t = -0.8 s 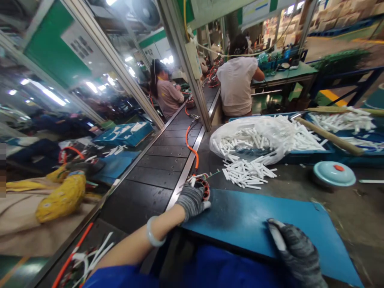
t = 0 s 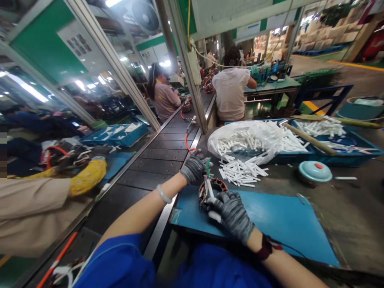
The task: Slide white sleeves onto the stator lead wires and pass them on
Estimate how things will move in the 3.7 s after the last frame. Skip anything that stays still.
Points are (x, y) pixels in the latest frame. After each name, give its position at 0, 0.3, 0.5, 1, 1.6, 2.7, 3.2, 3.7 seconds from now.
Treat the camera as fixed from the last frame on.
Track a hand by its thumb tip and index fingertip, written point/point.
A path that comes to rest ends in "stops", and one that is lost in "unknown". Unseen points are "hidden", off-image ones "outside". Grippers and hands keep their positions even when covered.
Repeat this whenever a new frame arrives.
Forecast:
copper-wound stator with orange cable: (212, 195) (217, 204) (223, 205) (224, 204) (224, 204) (227, 205) (222, 201) (220, 202)
left hand: (207, 173)/(210, 169) (199, 194)/(200, 186) (198, 201)/(204, 194) (207, 220)/(210, 213) (220, 203)/(221, 202) (235, 206)/(230, 199) (214, 217)/(216, 200) (215, 218)/(219, 209)
right hand: (211, 212)/(209, 201) (226, 200)/(223, 200) (232, 192)/(229, 192) (236, 203)/(234, 196) (224, 205)/(223, 205) (237, 204)/(238, 199) (237, 203)/(239, 200) (253, 187)/(255, 184)

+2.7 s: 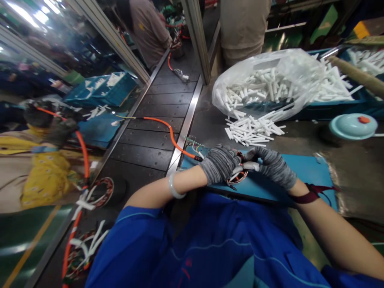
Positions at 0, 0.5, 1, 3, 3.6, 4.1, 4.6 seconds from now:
copper-wound stator with orange cable: (233, 167) (226, 162) stops
thin white sleeve: hidden hidden hidden hidden (257, 145) (253, 175) (253, 173)
left hand: (241, 168)/(236, 160) (217, 176)/(219, 160) (218, 179)/(224, 172) (216, 177)/(234, 169) (222, 179)/(225, 173) (223, 178)/(224, 172) (222, 180)/(227, 174)
right hand: (244, 166)/(245, 161) (243, 164)/(244, 161) (262, 148)/(264, 144) unknown

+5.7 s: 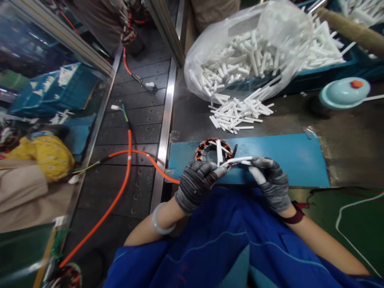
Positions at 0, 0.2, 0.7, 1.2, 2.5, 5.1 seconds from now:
copper-wound stator with orange cable: (214, 158) (214, 158) (214, 157) (214, 156) (212, 159) outside
thin white sleeve: (247, 163) (248, 166) (242, 186) (253, 173) (230, 173) hidden
left hand: (218, 173)/(226, 169) (218, 172)/(225, 168) (219, 172)/(226, 166) (218, 171)/(226, 167) (219, 174)/(222, 171) (213, 151)/(210, 154)
right hand: (251, 168)/(254, 165) (246, 170)/(248, 165) (248, 186)/(248, 183) (252, 173)/(250, 170) (236, 174)/(224, 167) (265, 151)/(262, 152)

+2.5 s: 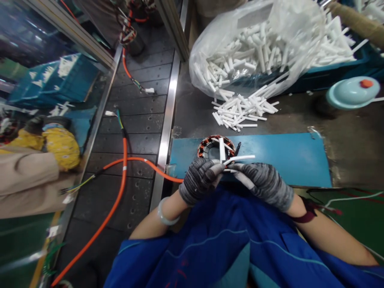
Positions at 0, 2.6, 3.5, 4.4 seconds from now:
copper-wound stator with orange cable: (216, 155) outside stops
left hand: (221, 171)/(224, 168) (214, 148)/(211, 151) (219, 154)/(215, 155) (220, 153)/(214, 155)
right hand: (238, 172)/(226, 164) (267, 149)/(263, 151) unknown

